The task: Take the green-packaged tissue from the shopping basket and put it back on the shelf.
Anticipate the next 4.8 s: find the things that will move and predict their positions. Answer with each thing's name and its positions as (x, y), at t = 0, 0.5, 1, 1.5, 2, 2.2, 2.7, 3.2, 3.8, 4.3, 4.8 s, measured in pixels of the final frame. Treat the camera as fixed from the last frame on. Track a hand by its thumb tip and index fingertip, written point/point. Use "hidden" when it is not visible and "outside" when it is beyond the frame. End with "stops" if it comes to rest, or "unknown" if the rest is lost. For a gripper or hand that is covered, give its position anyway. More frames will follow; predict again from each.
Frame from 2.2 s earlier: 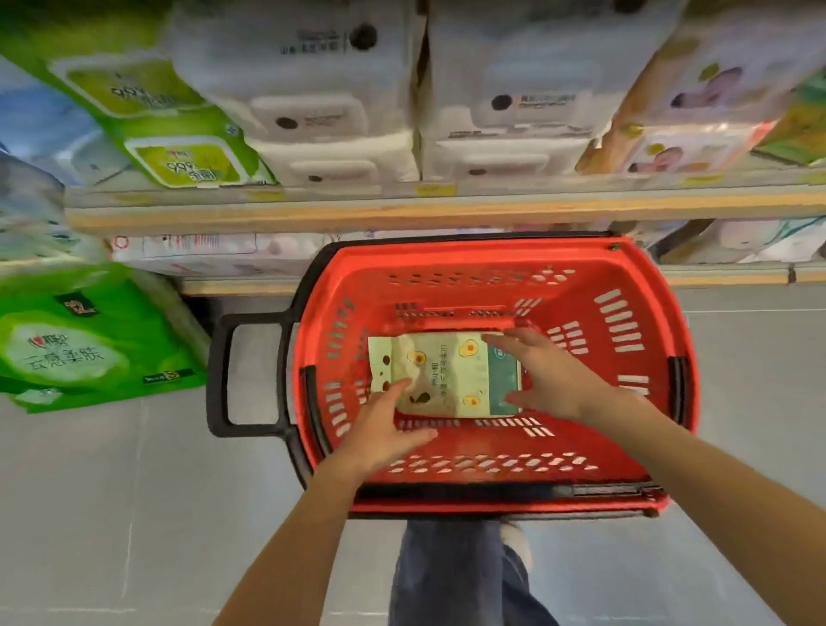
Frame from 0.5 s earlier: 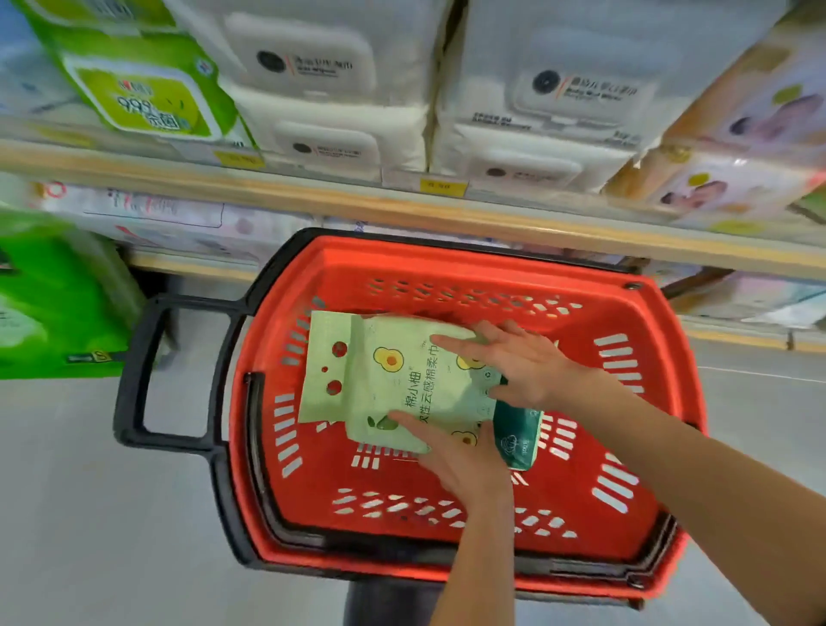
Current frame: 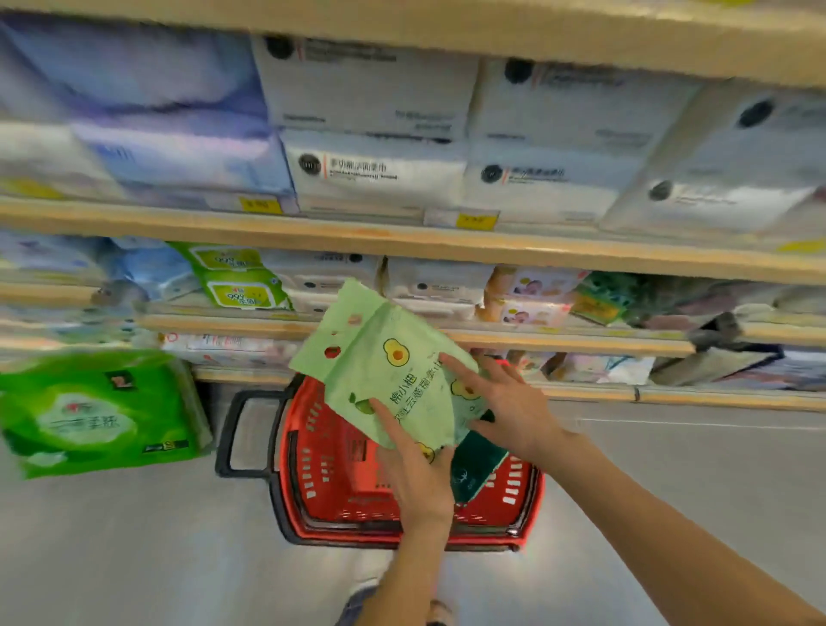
light green avocado-print tissue pack: (404, 390) (573, 224) hidden hidden hidden hidden hidden hidden hidden hidden hidden
left hand: (454, 446)/(375, 392) (512, 426)/(432, 90) unknown
right hand: (468, 413)/(441, 347) (630, 425)/outside unknown

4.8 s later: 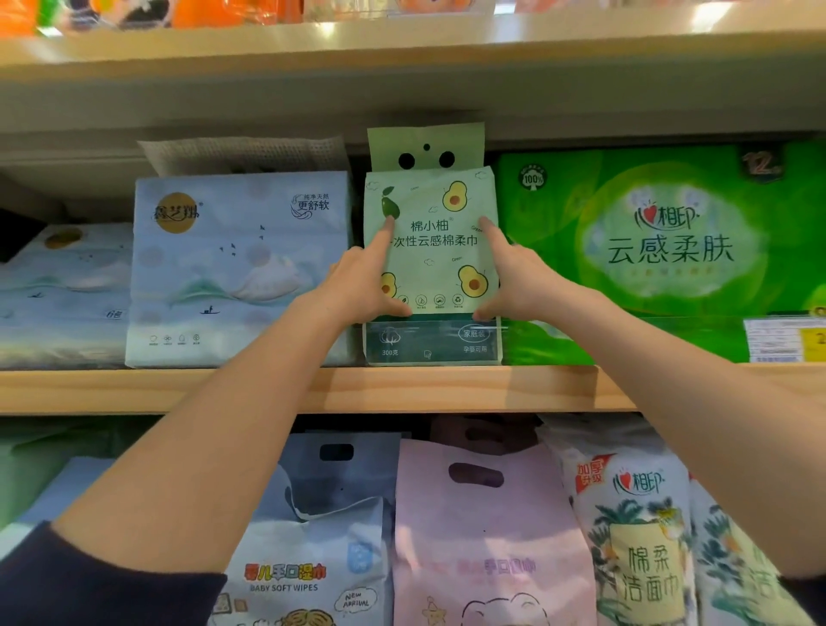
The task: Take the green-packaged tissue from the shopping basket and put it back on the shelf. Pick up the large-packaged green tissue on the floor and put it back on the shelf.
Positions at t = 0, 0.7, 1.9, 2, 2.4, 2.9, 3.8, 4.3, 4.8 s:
light green avocado-print tissue pack: (431, 247) (392, 241) stops
left hand: (414, 310)/(388, 212) (367, 349)/(361, 287) unknown
right hand: (474, 319)/(483, 213) (479, 354)/(494, 289) unknown

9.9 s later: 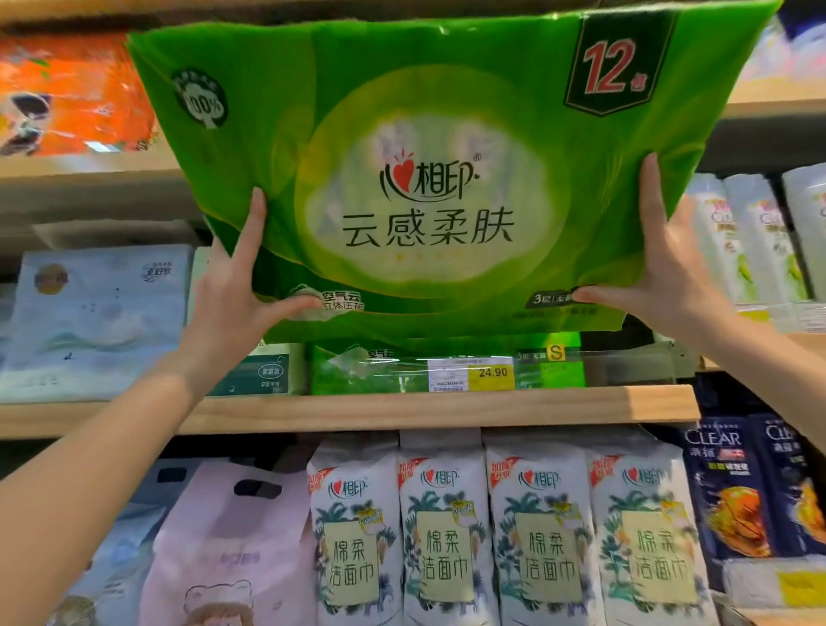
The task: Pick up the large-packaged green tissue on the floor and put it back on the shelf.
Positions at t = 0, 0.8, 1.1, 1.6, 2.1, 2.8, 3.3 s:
large bright green tissue 12-pack: (435, 187) (432, 263) (434, 263) (434, 267) (434, 262) (437, 287) (438, 288)
left hand: (321, 298)/(252, 187) (338, 354)/(294, 252) (316, 304)/(295, 255) (387, 283)/(340, 191) (384, 282)/(343, 187) (387, 292)/(363, 222) (383, 289)/(361, 224)
right hand: (568, 292)/(651, 141) (556, 341)/(591, 227) (535, 309)/(588, 225) (473, 286)/(519, 170) (473, 284)/(513, 171) (470, 295)/(491, 220) (472, 292)/(492, 219)

